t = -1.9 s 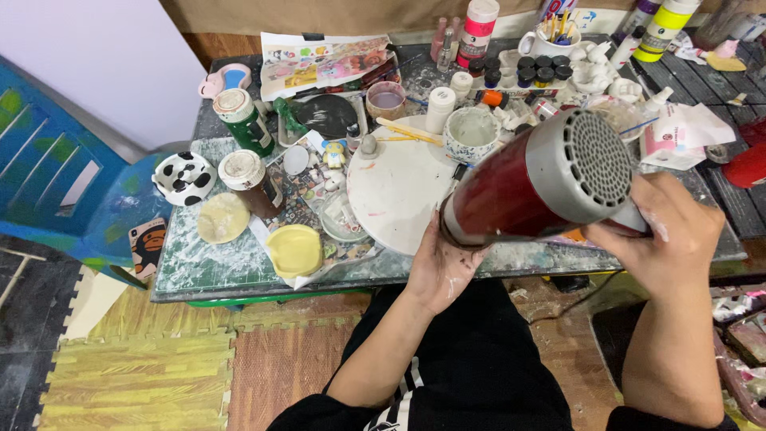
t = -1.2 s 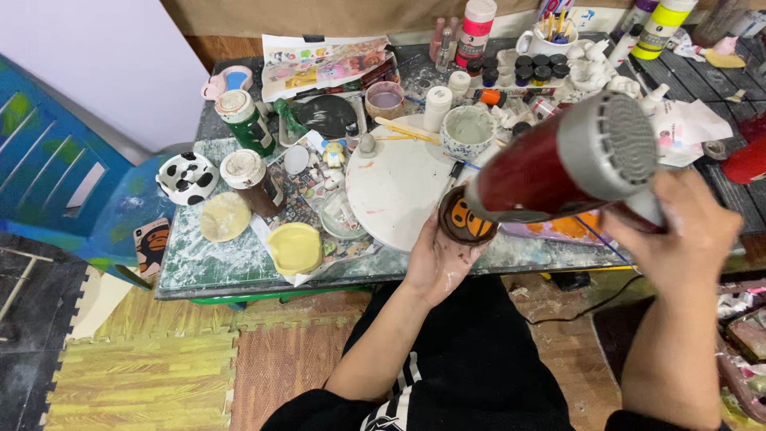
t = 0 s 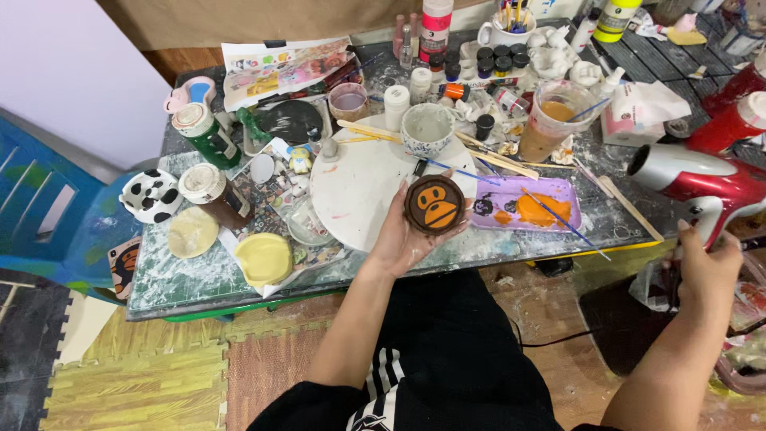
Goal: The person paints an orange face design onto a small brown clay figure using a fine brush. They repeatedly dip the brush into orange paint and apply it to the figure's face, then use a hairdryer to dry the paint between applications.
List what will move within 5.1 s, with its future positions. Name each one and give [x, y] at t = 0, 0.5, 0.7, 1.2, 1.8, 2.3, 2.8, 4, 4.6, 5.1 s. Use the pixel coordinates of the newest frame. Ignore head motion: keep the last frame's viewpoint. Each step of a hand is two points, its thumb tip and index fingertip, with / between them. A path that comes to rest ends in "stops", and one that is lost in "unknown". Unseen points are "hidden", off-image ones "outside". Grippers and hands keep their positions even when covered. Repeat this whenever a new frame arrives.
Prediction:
red and silver hairdryer: [706, 182] [672, 160] [675, 163] [660, 160] stops
brown clay figure with orange monkey face: [434, 205] [444, 201] [442, 204] [447, 217] [439, 220] [438, 212] [425, 199] [456, 186] [443, 208] [391, 217]
black marker pen: [418, 170] [418, 170] [418, 170] [418, 170] [418, 170] [418, 170] [418, 170] [418, 170] [405, 170] [396, 171]
left hand: [404, 180]/[451, 174] [421, 175]/[468, 175] [419, 178]/[466, 179] [424, 185]/[471, 189] [411, 198]/[449, 196] [406, 190]/[452, 188] [389, 188]/[428, 187] [415, 220]/[406, 178] [381, 191]/[382, 168] [357, 195]/[359, 176]
right hand: [682, 229]/[689, 237] [659, 194]/[677, 199] [653, 199]/[685, 203] [491, 268]/[525, 194] [433, 253]/[458, 187] [431, 249]/[456, 180] [431, 236]/[456, 167] [462, 225]/[481, 157] [454, 242]/[456, 178] [410, 249]/[397, 188]

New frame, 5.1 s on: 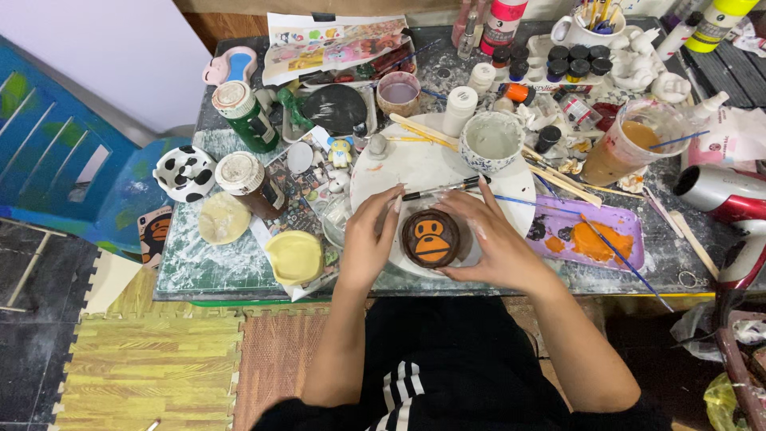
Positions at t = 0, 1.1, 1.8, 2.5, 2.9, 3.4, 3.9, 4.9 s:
black marker pen: [443, 188] [449, 187] [425, 185] [320, 200] stops
fine blue paintbrush: [533, 205] [546, 200] [681, 232] [733, 266] [661, 261] [650, 265] [654, 262] [665, 258]
left hand: [395, 207]/[399, 187] [403, 207]/[407, 184] [379, 199]/[381, 176] [311, 211]/[295, 196] [434, 224]/[434, 201] [549, 286]/[557, 253] [546, 273]/[534, 231] [542, 270]/[531, 224]
right hand: [445, 272]/[440, 205] [577, 216]/[574, 207] [694, 269]/[695, 274] [753, 281]/[746, 283] [662, 256]/[659, 257] [658, 262]/[657, 262] [660, 258]/[655, 265] [672, 254]/[659, 255]

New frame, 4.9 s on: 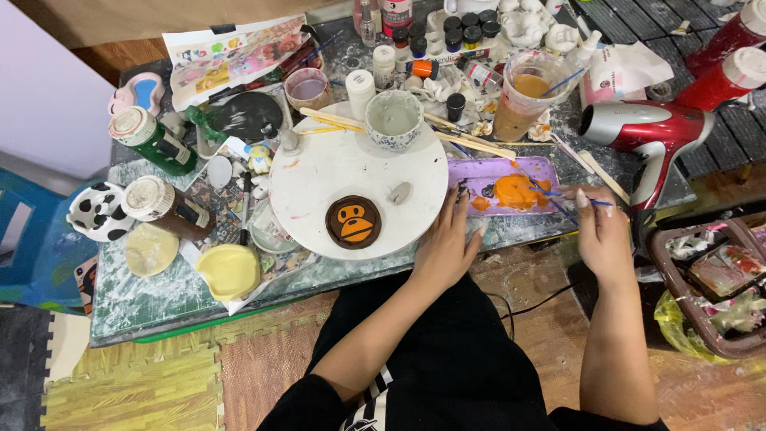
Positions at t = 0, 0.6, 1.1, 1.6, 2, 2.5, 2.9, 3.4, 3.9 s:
fine blue paintbrush: [571, 198] [589, 191] [593, 192] [590, 196] [646, 174] [547, 57] [574, 48] [567, 149] [563, 147]
left hand: [480, 234]/[462, 193] [479, 232]/[461, 192] [479, 235]/[465, 194] [480, 247]/[478, 199] [412, 204]/[398, 153] [523, 162]/[492, 108] [534, 124]/[513, 43] [534, 122]/[527, 26] [532, 114]/[521, 35]
right hand: [585, 194]/[576, 197] [598, 185]/[595, 196] [597, 184]/[596, 195] [597, 188]/[596, 200] [656, 167]/[658, 176] [557, 49]/[563, 49] [585, 46]/[588, 50] [603, 123]/[612, 114] [580, 126]/[589, 123]

